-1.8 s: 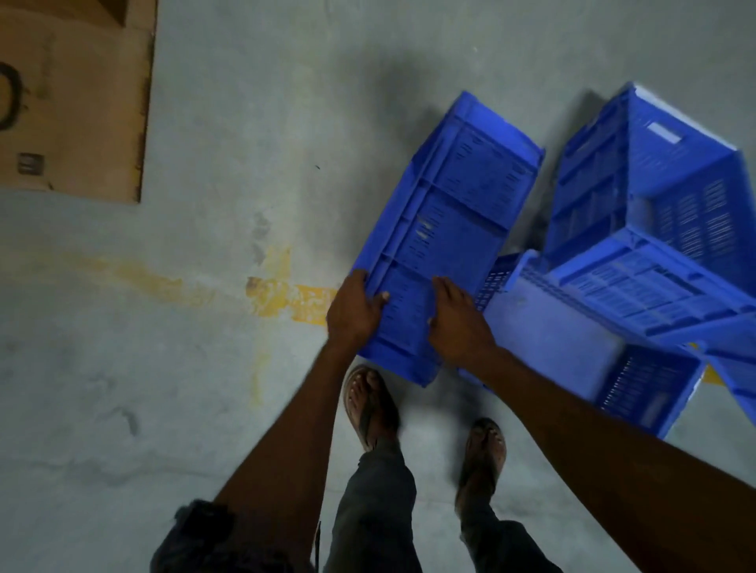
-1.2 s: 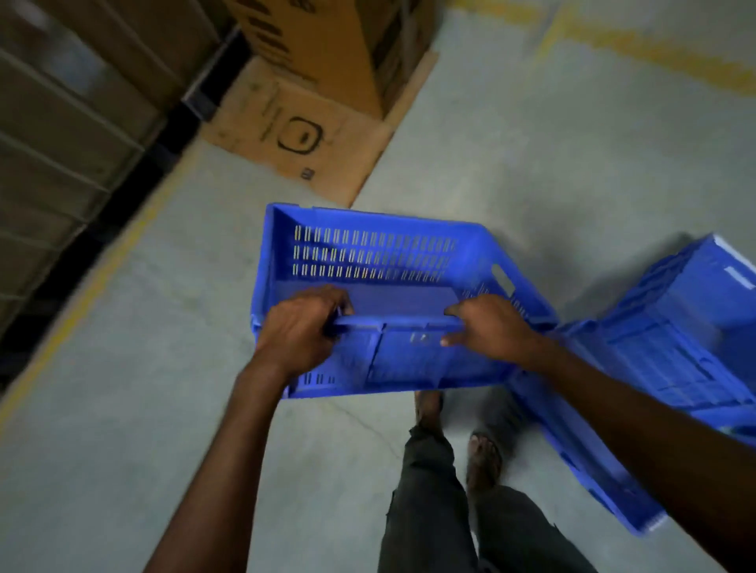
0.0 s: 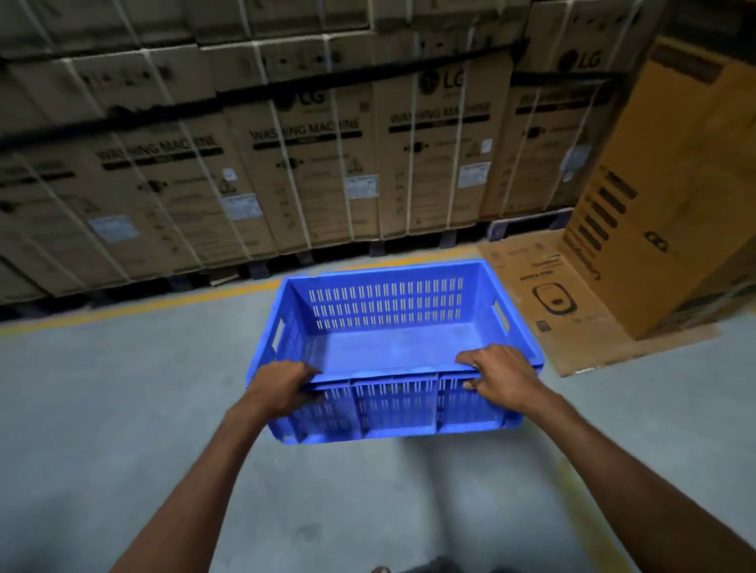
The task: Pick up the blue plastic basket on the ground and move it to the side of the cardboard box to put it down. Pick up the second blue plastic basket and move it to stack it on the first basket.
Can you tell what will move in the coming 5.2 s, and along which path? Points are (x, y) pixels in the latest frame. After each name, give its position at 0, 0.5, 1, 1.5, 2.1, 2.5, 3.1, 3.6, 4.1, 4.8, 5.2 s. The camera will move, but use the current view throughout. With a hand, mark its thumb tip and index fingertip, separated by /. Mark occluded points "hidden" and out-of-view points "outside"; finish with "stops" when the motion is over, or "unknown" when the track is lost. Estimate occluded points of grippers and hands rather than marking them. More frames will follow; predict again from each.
blue plastic basket: (392, 351) (368, 344) (363, 324) (363, 297) (370, 287) (370, 286) (362, 287) stops
left hand: (325, 392)/(313, 376) (312, 314)/(306, 306) (326, 295)/(323, 290) (332, 309)/(331, 306) (342, 302)/(340, 301) (338, 303)/(339, 295) (343, 271)/(342, 266) (362, 257)/(364, 249) (475, 332)/(493, 308) outside outside
right hand: (460, 373)/(458, 355) (403, 292)/(398, 281) (389, 284)/(383, 279) (395, 299)/(391, 295) (402, 294)/(399, 289) (395, 292)/(394, 287) (380, 267)/(377, 262) (403, 276)/(403, 264) (510, 384)/(519, 369) outside outside

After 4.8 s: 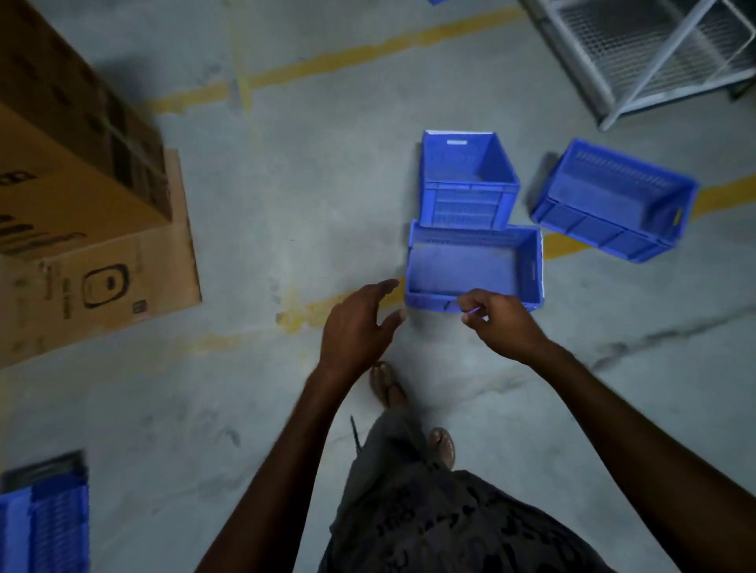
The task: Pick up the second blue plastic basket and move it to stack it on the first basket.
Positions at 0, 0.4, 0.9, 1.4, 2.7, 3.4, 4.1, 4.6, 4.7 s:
blue basket with lattice bottom and white edge: (465, 180) (465, 180) (472, 174) (460, 205) (461, 231) (272, 293) outside outside outside
left hand: (405, 307)/(397, 277) (456, 216)/(451, 199) (460, 200)/(453, 192) (447, 197)/(448, 215) (426, 196)/(412, 190) (283, 421)/(286, 391) outside outside outside
right hand: (468, 316)/(462, 305) (498, 229)/(493, 220) (487, 201)/(486, 182) (463, 216)/(456, 204) (504, 192)/(497, 185) (365, 303)/(343, 296) (44, 524)/(10, 522) outside outside

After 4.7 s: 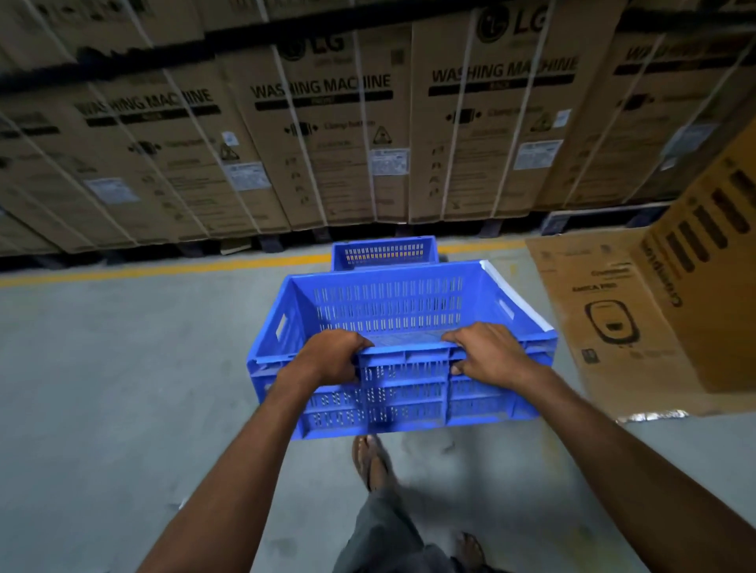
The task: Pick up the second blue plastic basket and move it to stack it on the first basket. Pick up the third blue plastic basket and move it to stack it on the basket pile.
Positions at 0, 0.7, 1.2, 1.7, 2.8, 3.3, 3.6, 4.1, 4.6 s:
blue basket with lattice bottom and white edge: (402, 348) (380, 239) (382, 232) (382, 243) (377, 254) stops
left hand: (353, 378)/(359, 366) (356, 254)/(362, 245) (361, 262)/(366, 258) (360, 277)/(365, 277) (378, 269)/(380, 261) (444, 343)/(450, 312) (574, 549)/(611, 498) outside unknown
right hand: (449, 369)/(444, 343) (407, 249)/(405, 240) (414, 260)/(407, 256) (415, 278)/(409, 273) (412, 278)/(409, 268) (483, 367)/(482, 348) outside/(640, 555) outside unknown

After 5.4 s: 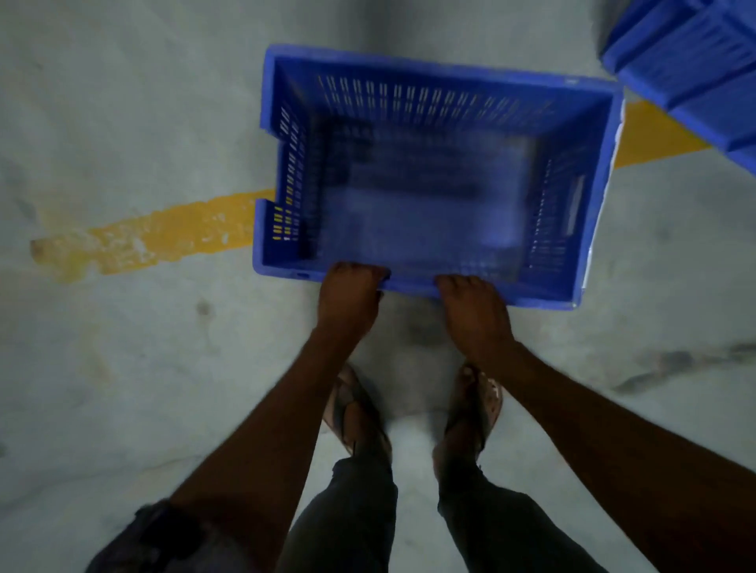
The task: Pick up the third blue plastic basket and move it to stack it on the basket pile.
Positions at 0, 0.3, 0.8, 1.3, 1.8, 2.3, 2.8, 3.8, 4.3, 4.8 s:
blue basket with broken handle: (435, 180) (420, 193) hidden hidden hidden hidden hidden hidden outside outside
right hand: (456, 310)/(446, 289) (473, 317)/(458, 293) unknown

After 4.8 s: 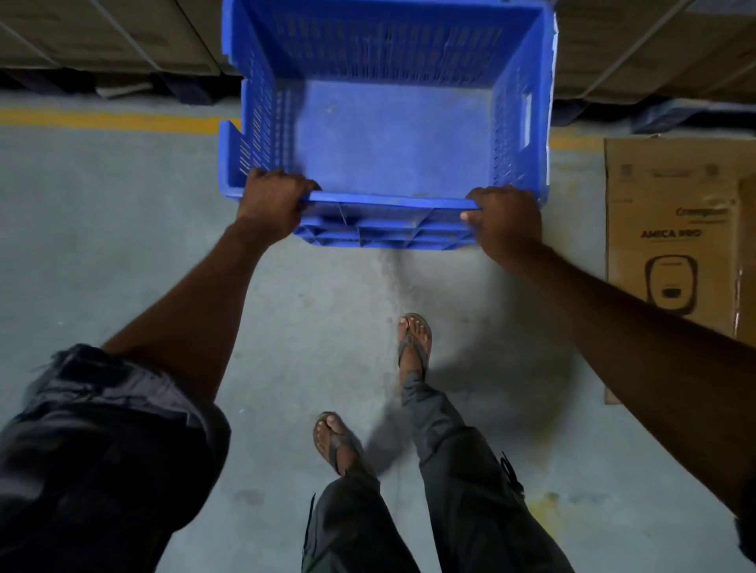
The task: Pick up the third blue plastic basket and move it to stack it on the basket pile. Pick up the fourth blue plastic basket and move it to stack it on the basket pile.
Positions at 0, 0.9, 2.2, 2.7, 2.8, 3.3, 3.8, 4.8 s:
blue basket with broken handle: (390, 112) (398, 137) (398, 154) (404, 140) (400, 137) (405, 144) stops
left hand: (311, 206)/(310, 193) (314, 204)/(320, 192) (315, 211)/(314, 203) (306, 221)/(313, 180) (300, 238)/(300, 189) (301, 530)/(269, 433) outside unknown
right hand: (471, 215)/(479, 212) (483, 207)/(489, 203) (477, 216)/(490, 212) (503, 233)/(496, 203) (502, 245)/(496, 209) (576, 548)/(590, 480) outside outside

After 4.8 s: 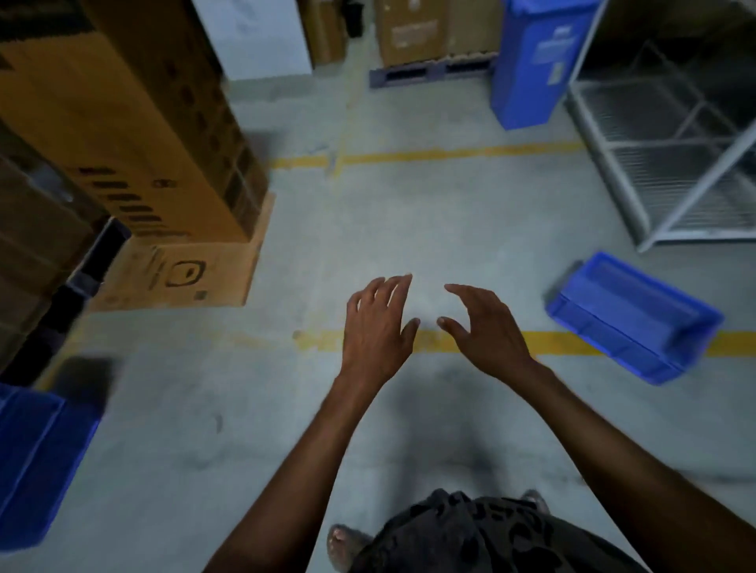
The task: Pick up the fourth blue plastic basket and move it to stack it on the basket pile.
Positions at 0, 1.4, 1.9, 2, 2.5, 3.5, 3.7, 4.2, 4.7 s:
blue basket with chipped corner: (634, 317) (672, 289) (666, 304) (673, 312) (751, 245) (437, 327) (360, 346) (132, 331) outside
left hand: (416, 319)/(405, 277) (643, 312)/(631, 301) (639, 328)/(642, 305) (648, 314)/(654, 294) (727, 284)/(698, 271) (303, 417)/(288, 408) (227, 412)/(213, 425) (138, 405)/(106, 409) outside
right hand: (443, 317)/(449, 286) (646, 336)/(655, 323) (671, 336)/(667, 329) (691, 324)/(685, 317) outside/(742, 290) (434, 313)/(431, 292) (350, 327)/(346, 306) (179, 313)/(147, 304) (15, 346)/(0, 349)

